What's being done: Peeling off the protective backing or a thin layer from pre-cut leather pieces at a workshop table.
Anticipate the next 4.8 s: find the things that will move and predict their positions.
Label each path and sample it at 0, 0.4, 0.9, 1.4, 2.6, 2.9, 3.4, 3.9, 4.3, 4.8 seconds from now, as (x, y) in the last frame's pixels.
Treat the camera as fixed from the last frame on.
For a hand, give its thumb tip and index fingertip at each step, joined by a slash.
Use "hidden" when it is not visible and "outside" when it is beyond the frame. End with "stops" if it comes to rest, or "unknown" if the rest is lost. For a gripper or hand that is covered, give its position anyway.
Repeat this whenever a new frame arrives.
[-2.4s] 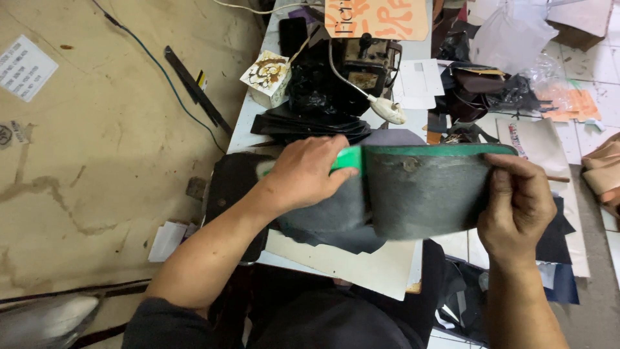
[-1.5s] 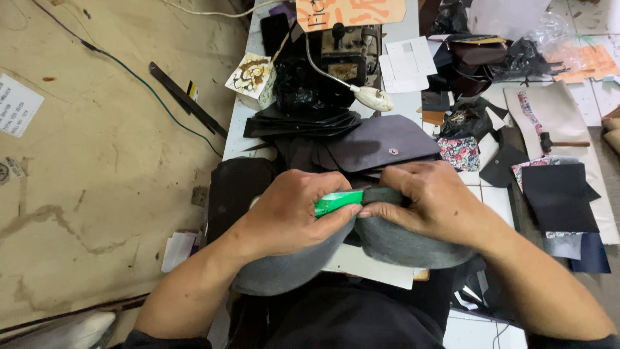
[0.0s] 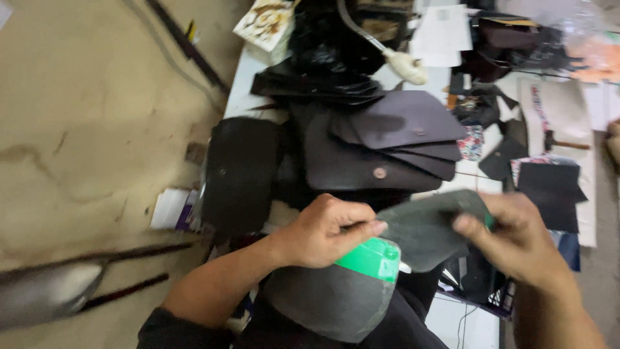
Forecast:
dark grey leather panel with snap and dark green edge: (428, 229) (410, 239) (228, 174) (238, 170) stops
dark leather panel with bright green strip: (334, 286) (264, 294) (96, 309) (240, 253) (436, 162) hidden hidden hidden hidden hidden
black leather flap with metal snap: (405, 119) (405, 119) (405, 119) (405, 119) (405, 119) (405, 119) (405, 119) (379, 132) (442, 149) (373, 161)
left hand: (381, 227)/(349, 239) (250, 217)/(262, 226) outside/(58, 244) (180, 202)/(234, 189) (263, 169)/(265, 146) (266, 167)/(265, 147) (222, 156)/(191, 151) (232, 153)/(200, 134) (381, 202)/(368, 124) (353, 145)/(358, 134)
right hand: (456, 223)/(453, 227) (454, 242)/(455, 217) (243, 230)/(226, 204) (285, 249)/(278, 238) (463, 200)/(462, 198) (481, 160)/(491, 150) (373, 163)/(376, 116) (393, 122)/(388, 121) (523, 115)/(501, 131) (392, 134)/(405, 101)

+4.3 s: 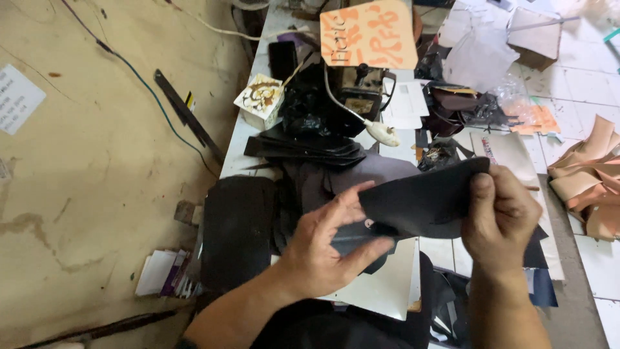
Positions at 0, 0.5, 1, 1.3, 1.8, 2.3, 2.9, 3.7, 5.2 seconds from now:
black leather flap with metal snap: (424, 201) (369, 214) (375, 222) (375, 222) (373, 216) (370, 219) (352, 196) (341, 200) (358, 210)
left hand: (388, 250)/(370, 187) (357, 203)/(360, 194) (390, 232)/(390, 199) (396, 234)/(394, 199) (403, 231)/(403, 206) (403, 231)/(404, 208) (380, 237)/(393, 198) (368, 214)/(370, 195) (388, 206)/(381, 213)
right hand: (483, 175)/(469, 186) (385, 192)/(393, 165) (400, 219)/(391, 196) (405, 215)/(392, 204) (411, 207)/(405, 210) (410, 210)/(402, 204) (383, 206)/(374, 189) (396, 234)/(387, 223) (398, 221)/(394, 225)

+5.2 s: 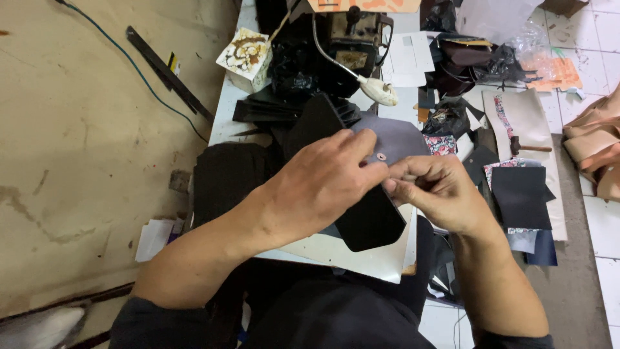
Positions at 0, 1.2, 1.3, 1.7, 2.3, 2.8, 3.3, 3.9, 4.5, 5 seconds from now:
black leather flap with metal snap: (347, 174) (371, 150) (370, 151) (364, 166) (363, 167) (345, 161) (342, 148) (351, 122) (325, 139) (339, 138)
left hand: (373, 169)/(365, 178) (351, 187)/(355, 186) (351, 189)/(354, 189) (343, 199)/(346, 198) (335, 194)/(342, 187) (313, 178)/(321, 162) (285, 154)/(288, 140) (287, 124)/(334, 122) (291, 145)/(277, 106) (319, 153)/(296, 137)
right hand: (386, 186)/(383, 189) (362, 188)/(358, 192) (359, 190)/(356, 193) (353, 197)/(352, 205) (351, 196)/(350, 203) (376, 158)/(392, 134) (394, 151)/(379, 140) (388, 150)/(371, 137) (367, 152)/(350, 146) (373, 180)/(368, 155)

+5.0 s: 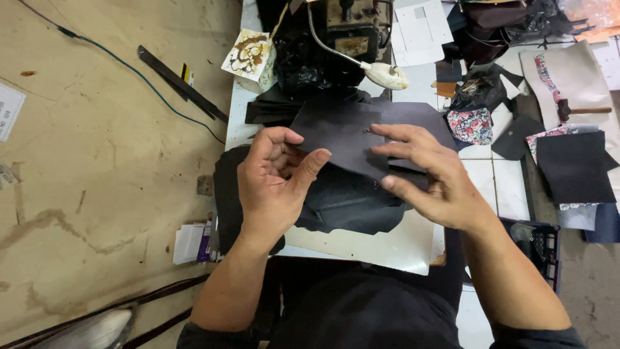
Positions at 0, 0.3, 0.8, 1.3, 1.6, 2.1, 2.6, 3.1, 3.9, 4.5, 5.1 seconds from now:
black leather flap with metal snap: (341, 136) (348, 132) (352, 132) (352, 132) (348, 131) (344, 131) (333, 117) (328, 124) (332, 128) (334, 129) (340, 135)
left hand: (321, 154)/(297, 139) (336, 152)/(309, 140) (347, 158)/(318, 142) (363, 163)/(330, 147) (375, 168)/(339, 152) (381, 171)/(346, 157) (378, 169)/(348, 151) (351, 162)/(320, 122) (346, 169)/(350, 165) (345, 185)/(339, 166) (324, 195)/(324, 192)
right hand: (381, 176)/(373, 150) (411, 166)/(394, 167) (408, 165)/(400, 167) (404, 179)/(398, 169) (385, 193)/(379, 180) (381, 195)/(377, 185) (380, 182)/(378, 177) (371, 179)/(367, 165) (368, 184)/(360, 178) (369, 180)/(362, 178) (334, 192)/(328, 191)

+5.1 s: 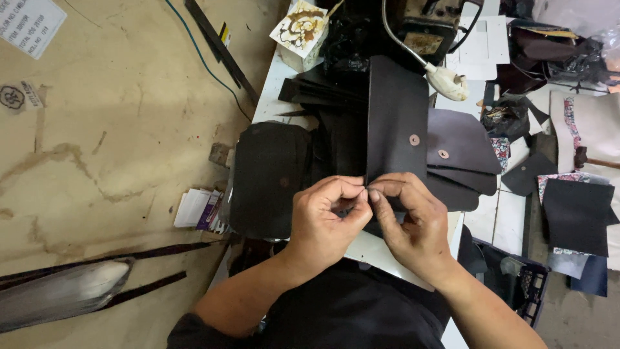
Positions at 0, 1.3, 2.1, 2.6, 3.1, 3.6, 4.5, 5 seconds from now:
black leather flap with metal snap: (397, 136) (406, 140) (412, 137) (416, 141) (400, 146) (396, 159) (391, 134) (396, 143)
left hand: (364, 194)/(365, 191) (361, 197)/(364, 195) (390, 208)/(389, 200) (386, 195)/(388, 177) (344, 179)/(348, 164) (348, 189)/(349, 170) (394, 157)/(428, 136) (423, 171)/(449, 150)
right hand: (375, 193)/(370, 190) (374, 194)/(370, 191) (397, 186)/(394, 184) (396, 192)/(393, 185) (441, 168)/(464, 141) (441, 166)/(444, 144) (440, 177)/(430, 160) (439, 185)/(433, 170)

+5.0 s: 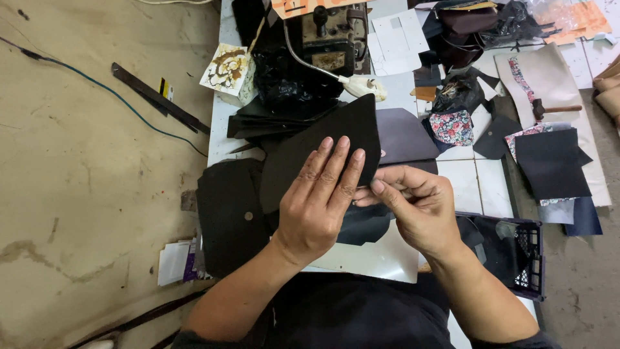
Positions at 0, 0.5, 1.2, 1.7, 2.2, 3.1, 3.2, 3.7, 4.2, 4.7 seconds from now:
black leather flap with metal snap: (322, 160) (361, 123) (322, 181) (321, 179) (310, 162) (297, 158) (294, 157) (305, 154) (308, 153) (311, 151)
left hand: (349, 181)/(364, 157) (374, 194)/(365, 133) (308, 177)/(291, 139) (310, 181)/(306, 170) (280, 167)/(277, 172) (307, 198)/(324, 192) (311, 197)/(330, 191) (320, 203)/(339, 196) (319, 212)/(319, 192) (307, 225)/(308, 218)
right hand: (374, 188)/(366, 175) (390, 164)/(387, 152) (328, 174)/(319, 170) (327, 173)/(319, 173) (326, 164)/(321, 157) (336, 176)/(329, 159) (333, 204)/(326, 191) (346, 212)/(342, 210) (343, 211)/(339, 215) (314, 220)/(311, 221)

